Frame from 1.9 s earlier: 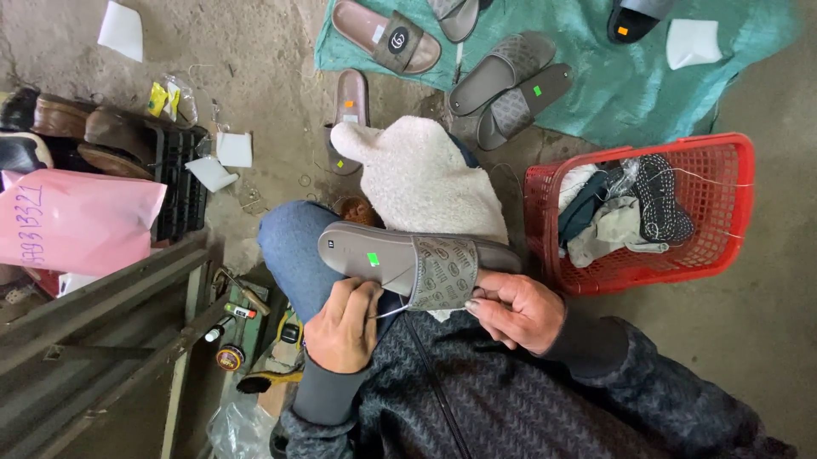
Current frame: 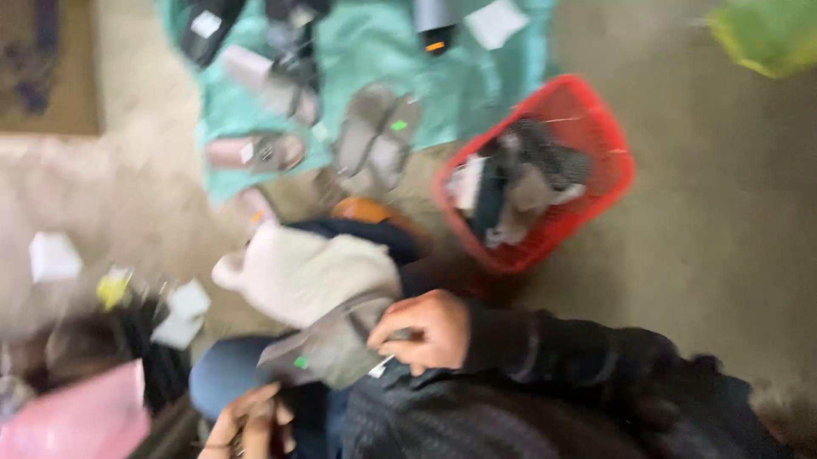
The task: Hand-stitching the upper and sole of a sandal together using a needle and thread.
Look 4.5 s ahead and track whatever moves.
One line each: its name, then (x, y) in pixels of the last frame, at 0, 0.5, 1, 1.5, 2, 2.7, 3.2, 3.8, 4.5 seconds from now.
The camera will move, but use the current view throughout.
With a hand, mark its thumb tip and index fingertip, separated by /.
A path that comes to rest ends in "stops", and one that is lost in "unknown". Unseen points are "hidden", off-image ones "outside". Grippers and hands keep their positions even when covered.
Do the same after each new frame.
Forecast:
gray patterned slide sandal: (334, 342) (316, 345) (327, 343) (262, 376) (249, 397) (249, 404) (271, 384) (273, 389) (277, 356)
stitching awl: hidden (331, 396) (325, 393) outside outside outside outside outside hidden
left hand: (263, 400)/(282, 388) (350, 367)/(352, 338) (340, 364)/(346, 358) (254, 452)/(272, 447) (251, 445)/(261, 434) (248, 451)/(256, 441) (254, 446)/(263, 432) (252, 438)/(259, 424) (272, 420)/(267, 387)
right hand: (380, 349)/(374, 351) (387, 360)/(368, 345) (378, 322)/(368, 298) (293, 405)/(282, 368) (319, 324)/(337, 337) (302, 348)/(269, 337) (303, 416)/(288, 346) (335, 412)/(259, 387) (327, 398)/(281, 317)

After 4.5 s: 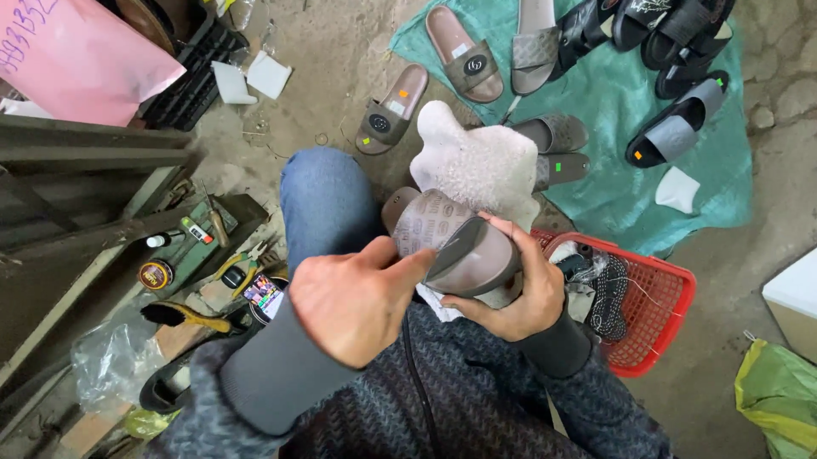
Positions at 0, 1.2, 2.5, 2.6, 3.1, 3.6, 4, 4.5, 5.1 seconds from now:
gray patterned slide sandal: (449, 238) (460, 232) (427, 231) (407, 239) (422, 246) (432, 245) (428, 247) (417, 245) (398, 254)
stitching awl: hidden hidden (416, 254) (380, 271) (384, 258) (399, 252) (413, 248) (385, 258) (362, 260)
left hand: (411, 280)/(431, 253) (423, 267)/(447, 236) (394, 287)/(408, 256) (363, 293)/(376, 264) (368, 271)/(383, 253) (376, 261)/(402, 244) (394, 265)/(415, 246) (379, 269)/(390, 252) (365, 265)/(368, 258)
right hand: (445, 308)/(499, 221) (450, 296)/(510, 219) (431, 294)/(447, 245) (390, 317)/(424, 253) (437, 286)/(439, 257) (445, 282)/(449, 252) (439, 284)/(444, 253) (427, 289)/(435, 253) (450, 236)/(462, 223)

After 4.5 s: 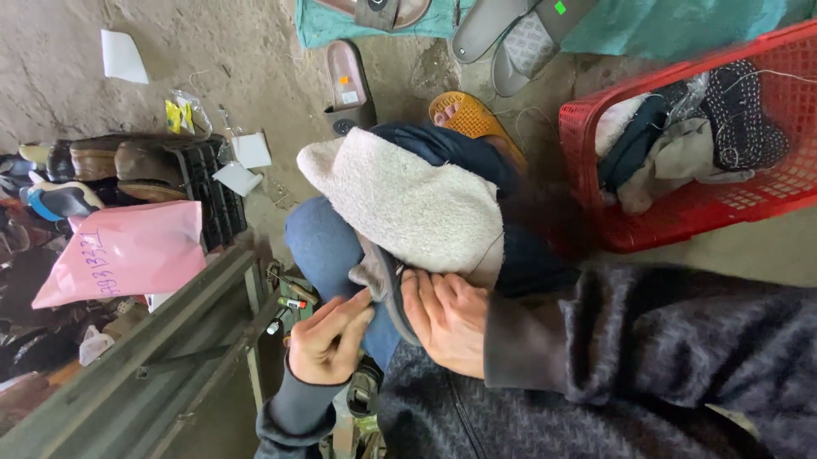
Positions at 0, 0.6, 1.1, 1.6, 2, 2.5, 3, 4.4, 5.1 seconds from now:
gray patterned slide sandal: (382, 280) (381, 288) (371, 291) (376, 291) (377, 289) (376, 294) (368, 301) (352, 308) (352, 316)
stitching awl: (368, 303) (351, 315) (337, 331) (344, 324) (333, 332) (363, 319) (346, 350) (351, 368) (340, 363)
dark sewing thread: (489, 252) (489, 252) (385, 292) (391, 278) (386, 275) (384, 282) (369, 298) (370, 362) (370, 362)
left hand: (366, 317)/(369, 294) (354, 320)/(358, 307) (354, 317)/(353, 307) (359, 302)/(360, 305) (353, 380)/(350, 393) (377, 322)/(365, 313) (375, 340)/(342, 382) (374, 366)/(360, 374) (363, 342)/(367, 337)
right hand: (414, 317)/(406, 274) (391, 269)/(391, 252) (398, 307)/(386, 314) (406, 289)/(396, 279) (402, 277)/(390, 271) (403, 275)/(383, 261) (394, 287)/(362, 271) (366, 335)/(361, 332) (407, 399)/(350, 329)

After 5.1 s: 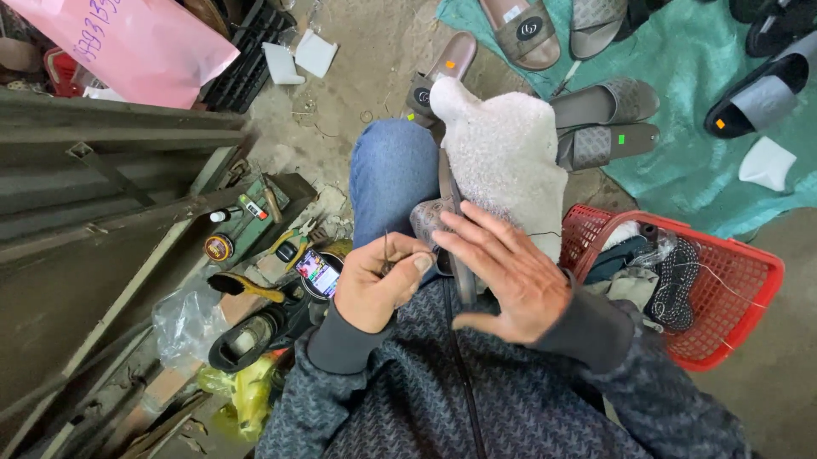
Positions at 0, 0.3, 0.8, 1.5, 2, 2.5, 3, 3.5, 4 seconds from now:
stitching awl: (386, 265) (396, 240) (407, 284) (444, 269) (425, 268) (426, 277) (433, 285) stops
left hand: (422, 258)/(430, 255) (423, 242)/(434, 244) (443, 274)/(450, 286) (433, 252)/(448, 254) (417, 255)/(427, 238) (441, 266)/(437, 282) (440, 257)/(433, 248) (430, 257)/(428, 230) (423, 258)/(428, 222)
right hand: (443, 326)/(436, 235) (443, 294)/(469, 201) (437, 296)/(464, 215) (437, 283)/(467, 209) (430, 283)/(467, 211) (433, 284)/(459, 218) (435, 271)/(464, 212) (429, 274)/(465, 208) (429, 276)/(462, 205)

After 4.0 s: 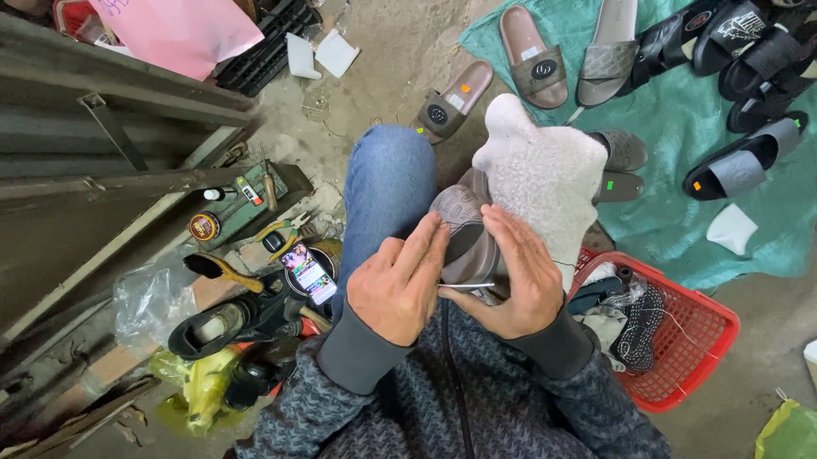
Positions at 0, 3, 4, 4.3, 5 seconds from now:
gray patterned slide sandal: (465, 229) (564, 272) (480, 224) (470, 221) (474, 218)
stitching awl: (443, 286) (474, 297) (440, 285) (440, 263) (439, 255)
left hand: (438, 263)/(448, 229) (483, 277)/(512, 272) (438, 262)/(450, 239) (440, 244)/(447, 226) (443, 253)/(438, 252)
right hand: (438, 281)/(485, 217) (526, 339)/(560, 259) (446, 284)/(503, 226) (442, 273)/(498, 214) (452, 286)/(496, 211)

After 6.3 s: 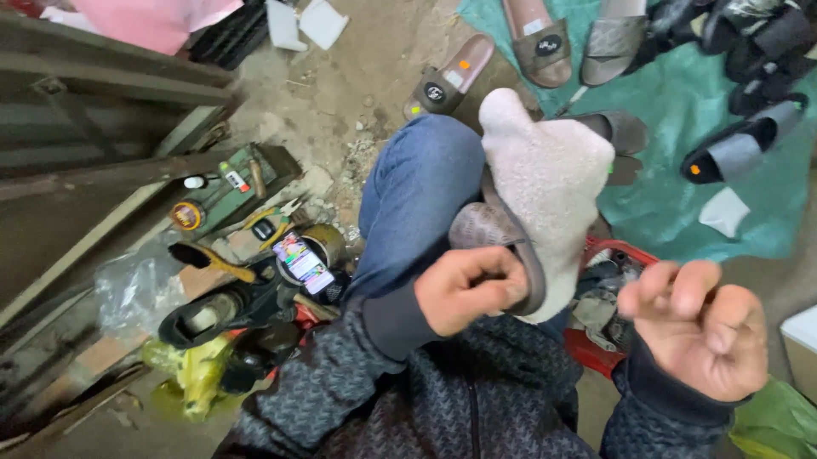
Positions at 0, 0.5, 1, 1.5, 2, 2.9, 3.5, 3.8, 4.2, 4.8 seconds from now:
gray patterned slide sandal: (498, 240) (506, 236) (509, 236) (526, 247) (544, 240) (550, 237) (546, 238) (537, 240) (485, 238) (503, 236)
stitching awl: (490, 276) (524, 286) (542, 289) (443, 255) (525, 269) (549, 260) (548, 257) (545, 258) (457, 254) (502, 243)
dark sewing thread: hidden (587, 265) (603, 286) hidden hidden (615, 220) stops
left hand: (518, 289)/(518, 295) (550, 288)/(548, 294) (558, 290)/(556, 294) (477, 255)/(477, 240) (496, 296)/(522, 261) (520, 292)/(548, 257) (512, 292)/(543, 257) (514, 293)/(536, 259) (433, 268)/(459, 247) (485, 261)/(500, 243)
right hand: (716, 323)/(706, 347) (586, 288)/(577, 240) (581, 306)/(569, 278) (597, 281)/(575, 318) (611, 283)/(573, 326) (605, 291)/(581, 317) (572, 274)/(567, 290) (556, 278)/(560, 286) (483, 289)/(507, 258) (514, 273)/(520, 256)

